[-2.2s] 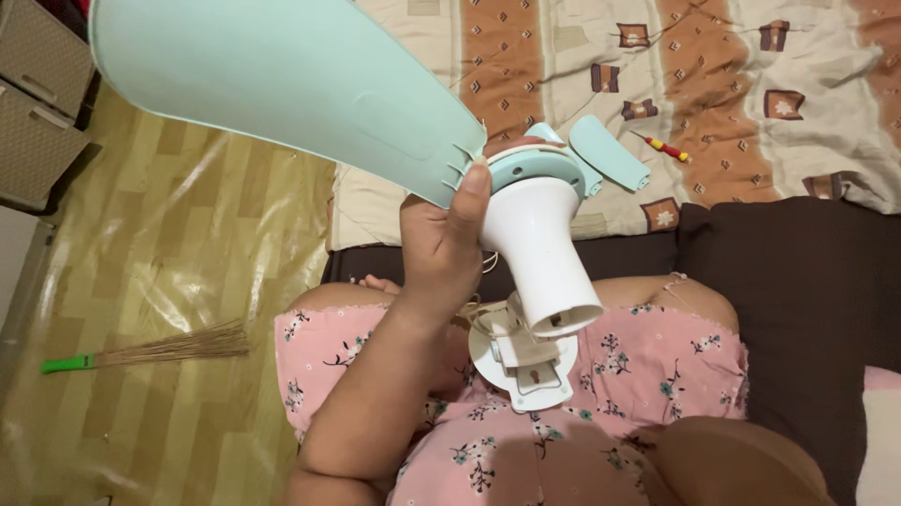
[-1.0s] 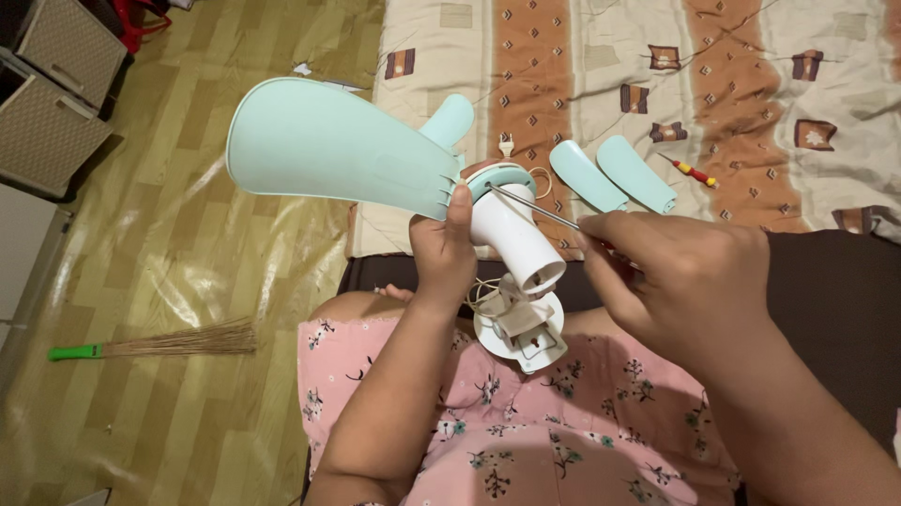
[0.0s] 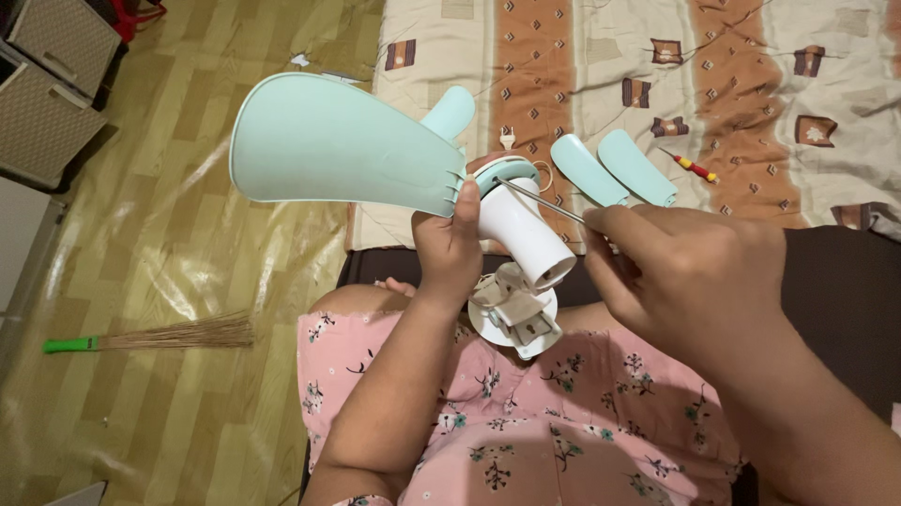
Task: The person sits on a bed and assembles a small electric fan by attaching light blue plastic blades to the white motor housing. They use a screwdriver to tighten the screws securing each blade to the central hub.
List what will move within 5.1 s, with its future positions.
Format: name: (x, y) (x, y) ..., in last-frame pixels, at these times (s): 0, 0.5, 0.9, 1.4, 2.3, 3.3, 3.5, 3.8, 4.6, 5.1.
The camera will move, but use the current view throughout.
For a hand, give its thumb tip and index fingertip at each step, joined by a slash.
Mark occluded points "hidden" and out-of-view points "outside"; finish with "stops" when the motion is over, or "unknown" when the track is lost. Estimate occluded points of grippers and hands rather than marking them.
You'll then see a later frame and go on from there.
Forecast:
small white fan with a light blue blade: (501, 204) (500, 204) (495, 205) (496, 211) (517, 220) (543, 240) (549, 242) (542, 234) (530, 224) (528, 223)
long screwdriver with red handle: (584, 222) (567, 228) (545, 236) (565, 218) (574, 225) (594, 244) (612, 250) (601, 229) (604, 257) (608, 242)
left hand: (470, 183)/(497, 166) (471, 184)/(495, 165) (470, 185)/(488, 164) (475, 199)/(488, 168) (507, 207)/(508, 179) (517, 230)/(513, 199) (518, 230)/(519, 200) (527, 222)/(525, 190) (519, 212)/(519, 184) (515, 211)/(517, 182)
right hand: (589, 238)/(599, 238) (594, 237)/(587, 229) (574, 249)/(565, 230) (591, 233)/(593, 230) (586, 238)/(587, 231) (601, 246)/(598, 264) (613, 259)/(618, 256) (641, 249)/(609, 224) (609, 278)/(598, 250) (613, 256)/(621, 243)

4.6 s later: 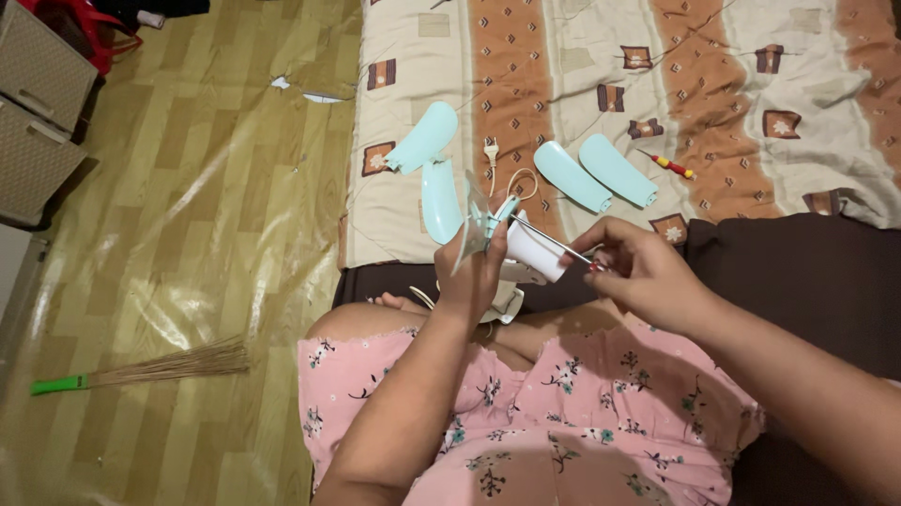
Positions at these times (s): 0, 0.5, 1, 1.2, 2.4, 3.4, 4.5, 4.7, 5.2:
small white fan with a light blue blade: (514, 235) (511, 234) (505, 231) (504, 231) (508, 234) (520, 241) (522, 252) (514, 245) (513, 243)
long screwdriver with red handle: (587, 261) (588, 247) (587, 248) (586, 245) (580, 266) (601, 263) (577, 245) (561, 243) (572, 245)
right hand: (593, 281)/(580, 255) (594, 261)/(601, 248) (584, 266)/(606, 240) (593, 260)/(605, 249) (594, 281)/(603, 272) (600, 267)/(610, 254) (611, 274)/(582, 238) (590, 279)/(566, 241) (580, 241)/(568, 243)

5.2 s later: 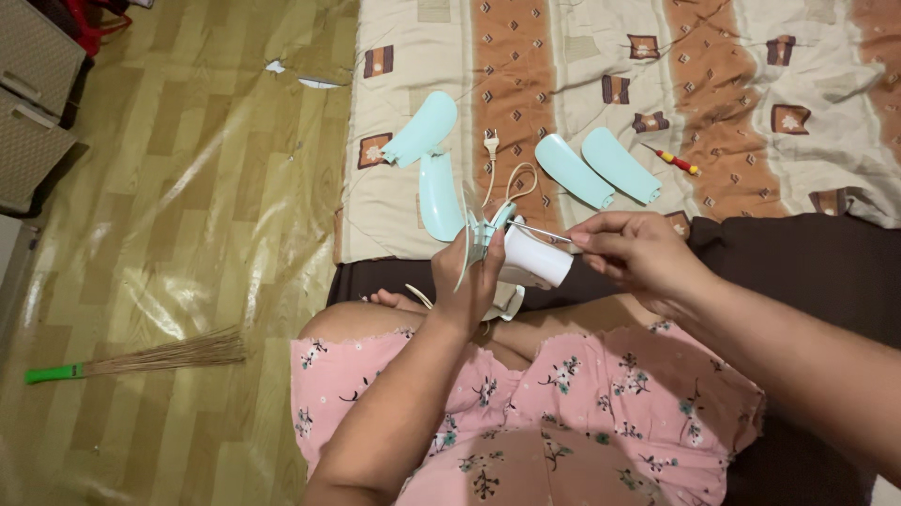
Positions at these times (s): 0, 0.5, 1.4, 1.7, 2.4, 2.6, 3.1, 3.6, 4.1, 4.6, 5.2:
long screwdriver with red handle: (574, 242) (569, 235) (573, 224) (572, 236) (594, 246) (582, 244) (601, 280) (577, 237) (581, 238) (574, 251) (566, 242)
left hand: (499, 231)/(497, 207) (506, 232)/(505, 204) (503, 230)/(502, 203) (504, 230)/(502, 204) (514, 230)/(513, 201) (515, 233)/(511, 204) (520, 239)/(514, 206) (513, 234)/(509, 204) (493, 220)/(500, 194) (494, 224)/(506, 196) (504, 229)/(512, 201)
right hand: (583, 239)/(571, 240) (608, 258)/(577, 228) (606, 230)/(586, 217) (582, 244)/(586, 241) (590, 257)/(595, 239) (606, 260)/(599, 247) (583, 252)/(573, 278) (596, 254)/(587, 238) (590, 243)/(585, 244) (576, 257)/(569, 241) (586, 263)/(573, 245)

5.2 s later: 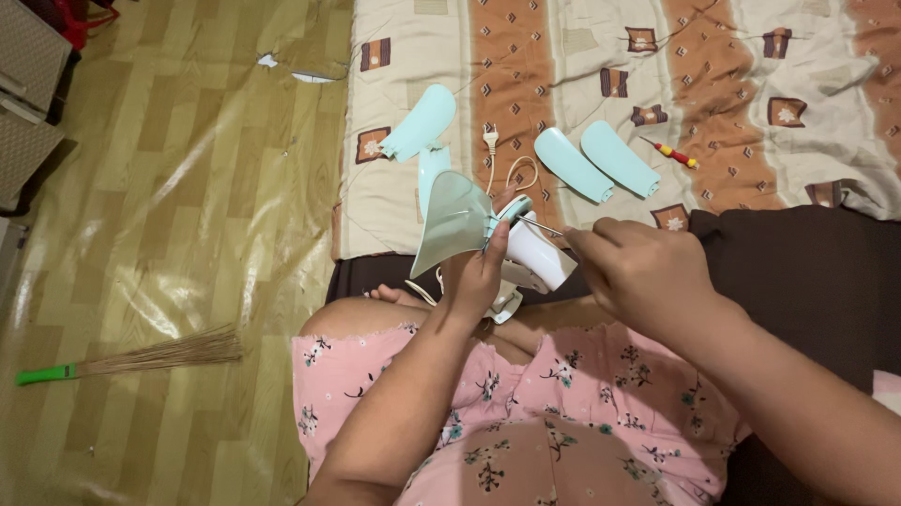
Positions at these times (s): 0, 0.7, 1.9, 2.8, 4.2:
long screwdriver with red handle: (566, 235) (545, 240) (582, 253) (574, 238) (542, 228)
left hand: (504, 223)/(512, 194) (500, 221)/(509, 192) (487, 212)/(503, 195) (491, 212)/(507, 196) (500, 218)/(508, 196)
right hand: (586, 256)/(573, 238) (576, 274)/(565, 238) (567, 232)/(548, 227) (576, 242)/(562, 237) (578, 264)/(555, 227)

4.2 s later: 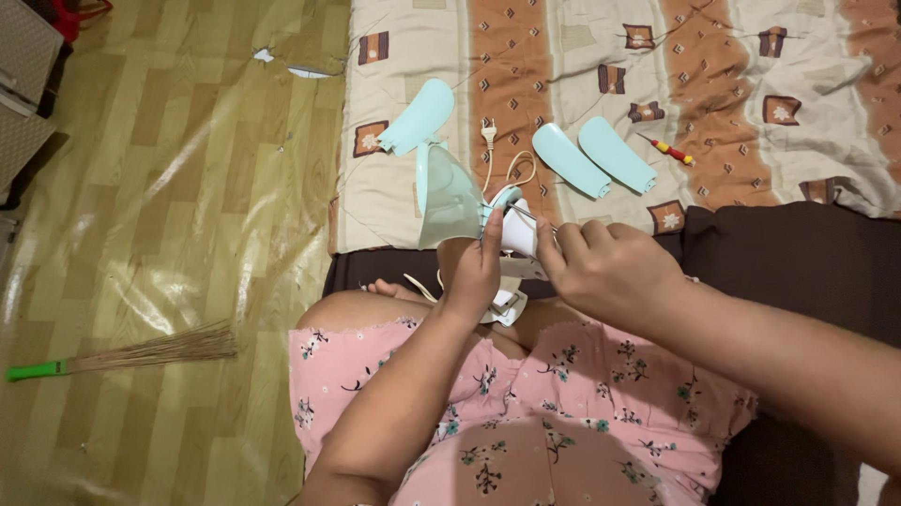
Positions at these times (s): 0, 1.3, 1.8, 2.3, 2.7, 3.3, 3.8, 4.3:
small white fan with a light blue blade: (507, 225) (517, 230) (519, 229) (512, 225) (518, 229) (533, 244) (538, 241) (543, 244)
long screwdriver with red handle: (539, 222) (581, 235) (558, 227) (562, 225) (585, 241) (585, 249) (588, 234) (623, 267)
left hand: (497, 212)/(505, 190) (507, 219)/(515, 193) (507, 217)/(512, 192) (499, 220)/(497, 199) (508, 219)/(509, 189) (526, 228)/(527, 197) (532, 228)/(531, 198) (545, 236)/(542, 203)
right hand: (574, 258)/(552, 221) (583, 232)/(583, 249) (591, 253)/(580, 219) (557, 227)/(564, 237) (579, 252)/(578, 246) (591, 249)/(593, 271) (604, 251)/(602, 247) (594, 239)/(589, 269)

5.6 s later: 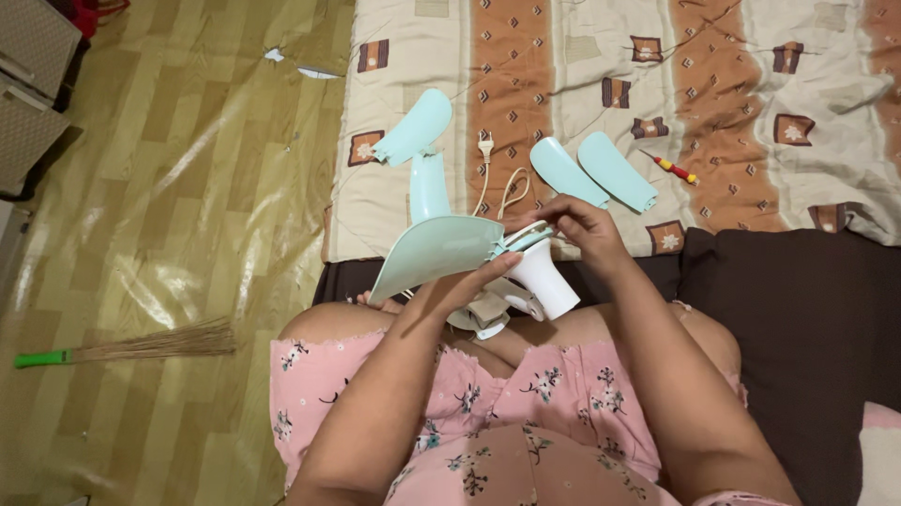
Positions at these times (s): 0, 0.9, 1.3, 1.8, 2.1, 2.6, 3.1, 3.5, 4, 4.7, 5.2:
small white fan with a light blue blade: (525, 261) (525, 258) (512, 250) (508, 241) (507, 236) (485, 224) (485, 250) (492, 249) (488, 226) (504, 228) (511, 240)
long screwdriver with red handle: hidden (567, 237) (567, 237) (567, 237) (567, 237) (560, 243) (558, 237) (571, 222) (557, 242) (570, 262) hidden
left hand: (519, 258)/(528, 222) (523, 254)/(530, 215) (509, 242)/(516, 206) (498, 233)/(509, 203) (494, 226)/(510, 199) (466, 214)/(477, 188) (446, 222)/(469, 197) (459, 224)/(478, 198) (457, 211)/(472, 188) (489, 217)/(492, 189) (497, 225)/(510, 204)
right hand: (558, 221)/(542, 216) (571, 218)/(562, 207) (642, 323)/(652, 310) (705, 317)/(721, 315) (629, 263)/(639, 254) (562, 259)/(568, 242) (553, 253)/(565, 234) (556, 227)/(562, 215) (559, 251)/(567, 236) (558, 210)/(535, 215) (539, 268)/(514, 262)

